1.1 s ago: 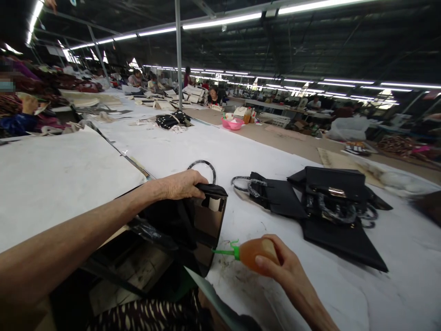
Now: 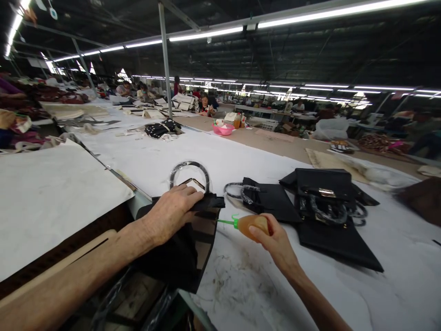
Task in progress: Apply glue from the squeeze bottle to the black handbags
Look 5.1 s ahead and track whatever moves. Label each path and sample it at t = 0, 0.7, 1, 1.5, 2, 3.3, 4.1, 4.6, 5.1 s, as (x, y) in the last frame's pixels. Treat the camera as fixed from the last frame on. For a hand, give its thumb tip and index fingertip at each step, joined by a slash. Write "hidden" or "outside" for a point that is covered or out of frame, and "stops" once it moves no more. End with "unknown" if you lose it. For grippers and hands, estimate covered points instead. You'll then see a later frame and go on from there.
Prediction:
black handbag with open side: (181, 241) (181, 249) (180, 252) (178, 258) (177, 262) (175, 265) (173, 268) stops
amber glue squeeze bottle with green nozzle: (252, 226) (248, 228) (248, 234) (248, 238) (248, 244) (250, 268) (251, 292) (258, 298) (256, 299)
left hand: (192, 209)/(200, 205) (189, 218)/(201, 213) (187, 223)/(201, 214) (183, 230)/(200, 217) (180, 234)/(199, 220) stops
right hand: (252, 225)/(256, 219) (248, 229)/(252, 223) (248, 233)/(251, 227) (249, 235)/(251, 231) (248, 240)/(250, 238) (250, 264)/(252, 261) (252, 287)/(250, 279) (259, 289)/(256, 288) (258, 288)/(254, 290)

